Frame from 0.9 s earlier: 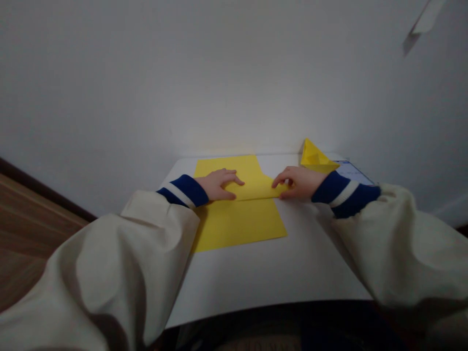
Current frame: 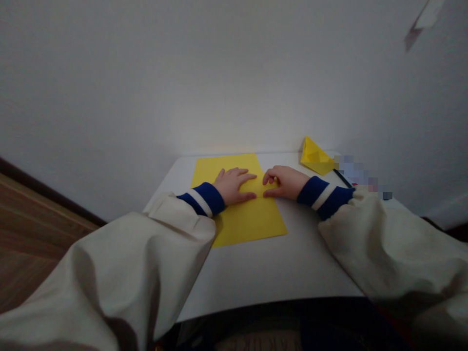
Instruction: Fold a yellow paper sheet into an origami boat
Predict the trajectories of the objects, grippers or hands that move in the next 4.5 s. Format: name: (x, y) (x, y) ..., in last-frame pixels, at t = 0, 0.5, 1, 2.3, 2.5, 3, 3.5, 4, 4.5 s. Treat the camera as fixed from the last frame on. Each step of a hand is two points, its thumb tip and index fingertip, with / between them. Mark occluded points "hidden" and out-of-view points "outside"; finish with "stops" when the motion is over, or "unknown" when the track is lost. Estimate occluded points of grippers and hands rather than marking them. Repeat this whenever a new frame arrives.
partly folded yellow paper: (256, 186) (256, 188) (258, 182) (261, 159) (259, 168) (255, 174) (261, 183) (257, 185) (256, 182)
left hand: (255, 196)/(255, 177) (246, 197)/(249, 182) (252, 196)/(253, 182) (241, 160)/(240, 151) (254, 177)/(251, 157) (244, 168)/(240, 146) (257, 199)/(269, 183) (250, 189)/(254, 185) (253, 191)/(252, 190)
right hand: (263, 195)/(264, 185) (272, 196)/(271, 187) (269, 193)/(267, 188) (275, 161)/(278, 162) (268, 169)/(270, 165) (264, 178)/(261, 170) (265, 177)/(256, 175) (268, 195)/(261, 173) (278, 180)/(268, 176)

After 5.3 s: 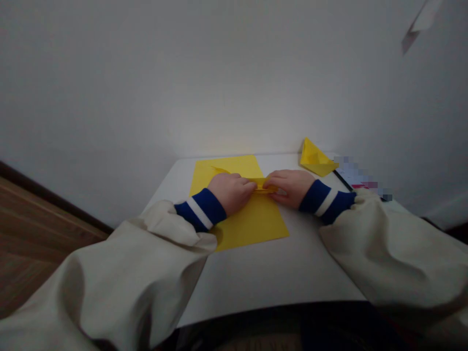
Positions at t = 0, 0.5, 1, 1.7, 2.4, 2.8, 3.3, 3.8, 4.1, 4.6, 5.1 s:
partly folded yellow paper: (256, 186) (258, 186) (258, 186) (255, 182) (252, 184) (251, 188) (256, 190) (256, 191) (255, 189) (254, 174) (260, 181)
left hand: (250, 192)/(251, 190) (258, 198)/(256, 197) (259, 197)/(256, 197) (257, 198)/(262, 196) (253, 201)/(264, 198) (254, 202)/(258, 200) (259, 197)/(253, 197) (254, 197)/(262, 190) (256, 194)/(262, 181) (255, 177)/(257, 180) (251, 193)/(262, 197)
right hand: (271, 195)/(265, 190) (268, 194)/(271, 194) (267, 192)/(272, 191) (272, 190)/(271, 189) (280, 194)/(276, 199) (279, 189)/(275, 191) (269, 192)/(262, 190) (266, 194)/(268, 188) (265, 196)/(269, 188) (270, 188)/(270, 185) (269, 201)/(268, 205)

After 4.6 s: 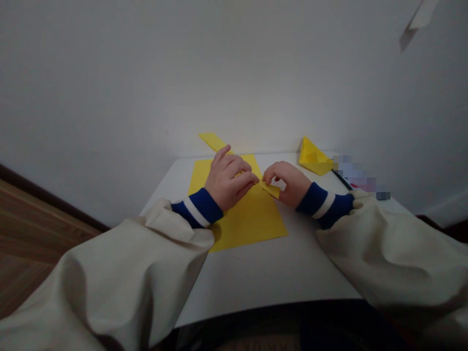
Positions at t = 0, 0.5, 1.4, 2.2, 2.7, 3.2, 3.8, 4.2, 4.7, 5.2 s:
partly folded yellow paper: (252, 175) (258, 182) (262, 180) stops
left hand: (253, 178)/(255, 181) (249, 194)/(260, 198) (256, 215)/(262, 197) (262, 212)/(268, 195) (258, 216)/(267, 192) (258, 216)/(267, 190) (261, 210)/(262, 195) (257, 213)/(267, 189) (253, 209)/(263, 193) (254, 203)/(263, 194)
right hand: (269, 189)/(268, 186) (267, 202)/(266, 206) (260, 204)/(266, 204) (258, 208)/(265, 198) (263, 206)/(268, 198) (260, 207)/(270, 197) (260, 205)/(263, 194) (265, 201)/(264, 195) (273, 180)/(270, 179) (272, 180)/(273, 172)

